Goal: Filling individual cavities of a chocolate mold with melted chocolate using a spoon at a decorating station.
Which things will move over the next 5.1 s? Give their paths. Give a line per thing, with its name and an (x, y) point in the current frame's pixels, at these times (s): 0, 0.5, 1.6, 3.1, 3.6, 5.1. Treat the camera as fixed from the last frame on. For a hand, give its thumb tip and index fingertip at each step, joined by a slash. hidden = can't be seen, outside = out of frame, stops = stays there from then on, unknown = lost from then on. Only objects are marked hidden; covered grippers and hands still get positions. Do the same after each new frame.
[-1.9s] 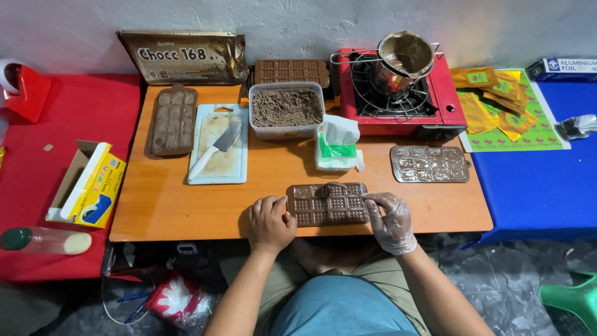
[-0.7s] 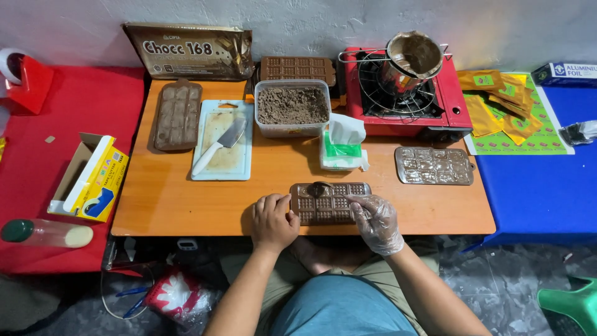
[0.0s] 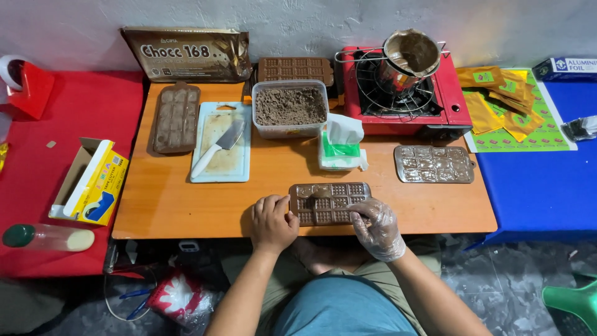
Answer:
chocolate-coated metal spoon: (333, 203) (335, 203) (340, 197) (355, 193) (356, 194) (336, 190)
right hand: (351, 212)/(347, 208) (353, 215)/(349, 212) (362, 208)/(355, 203) (380, 201)/(374, 198) (382, 202)/(375, 199) (359, 197)/(352, 195)

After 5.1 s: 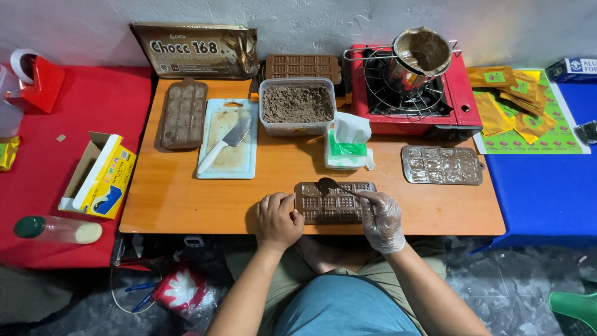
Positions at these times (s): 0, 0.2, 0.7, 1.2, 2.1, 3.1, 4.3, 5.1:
chocolate-coated metal spoon: (342, 189) (341, 194) (349, 197) (359, 198) (360, 192) (363, 194) (358, 197) (352, 202)
right hand: (365, 197)/(358, 194) (362, 202)/(356, 198) (368, 208)/(362, 204) (384, 209)/(376, 206) (383, 204)/(376, 201) (387, 205)/(381, 202) (376, 211)/(369, 206) (366, 219)/(366, 216)

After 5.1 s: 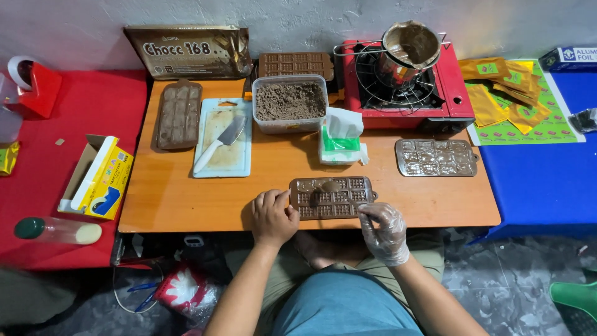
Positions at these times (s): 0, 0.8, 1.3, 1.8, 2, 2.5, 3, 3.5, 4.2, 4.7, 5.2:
chocolate-coated metal spoon: (344, 196) (339, 203) (359, 194) (358, 194) (359, 190) (355, 188) (351, 180) (378, 175) (439, 42) (429, 46) (428, 45)
right hand: (359, 212)/(358, 209) (362, 220)/(356, 216) (382, 208)/(378, 205) (383, 202)/(381, 199) (387, 196)/(380, 193) (372, 189)/(371, 190) (354, 176)/(354, 176) (414, 164)/(400, 169) (464, 43)/(456, 35) (445, 41)/(440, 40) (459, 39)/(450, 35)

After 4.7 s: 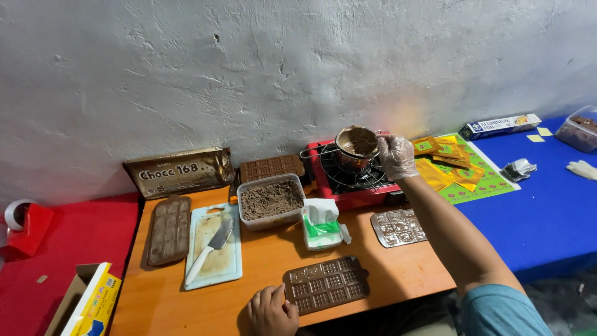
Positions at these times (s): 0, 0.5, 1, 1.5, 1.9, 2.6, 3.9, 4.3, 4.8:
chocolate-coated metal spoon: (370, 143) (370, 142) (380, 122) (371, 128) (370, 140) (370, 144) (376, 137) stops
right hand: (380, 138)/(377, 137) (390, 135)/(383, 133) (404, 121)/(394, 118) (383, 134)/(377, 129) (383, 136)/(378, 133) (383, 138)/(376, 138) (407, 140)/(398, 139) (402, 141)/(400, 141) (406, 144)/(402, 142)

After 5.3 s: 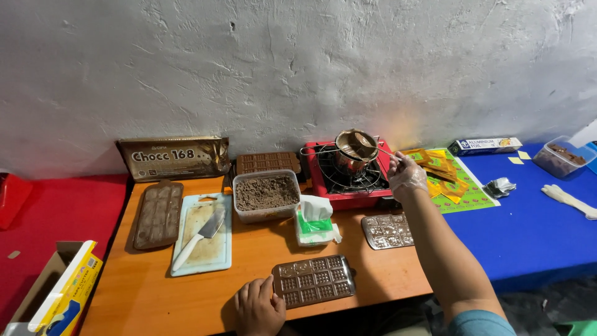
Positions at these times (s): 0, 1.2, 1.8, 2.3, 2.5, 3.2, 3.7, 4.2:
chocolate-coated metal spoon: (376, 147) (337, 268) (338, 267) (341, 265) (335, 266) (343, 267) (343, 267) (340, 271)
right hand: (401, 153)/(397, 153) (363, 273)/(352, 268) (364, 270)/(354, 267) (366, 270)/(355, 267) (357, 270)/(347, 267) (364, 272)/(355, 270) (365, 273)/(356, 271) (363, 277)/(353, 276)

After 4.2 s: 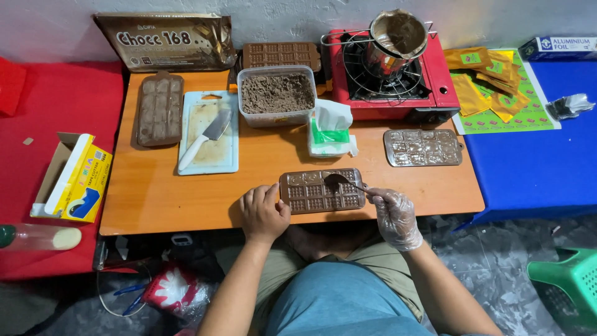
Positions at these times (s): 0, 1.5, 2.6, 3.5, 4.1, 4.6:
chocolate-coated metal spoon: (353, 185) (331, 196) (337, 191) (352, 186) (352, 185) (352, 190)
right hand: (377, 194)/(367, 191) (347, 217)/(341, 210) (351, 213)/(345, 207) (369, 200)/(368, 196) (371, 199)/(366, 196) (370, 206)/(367, 204)

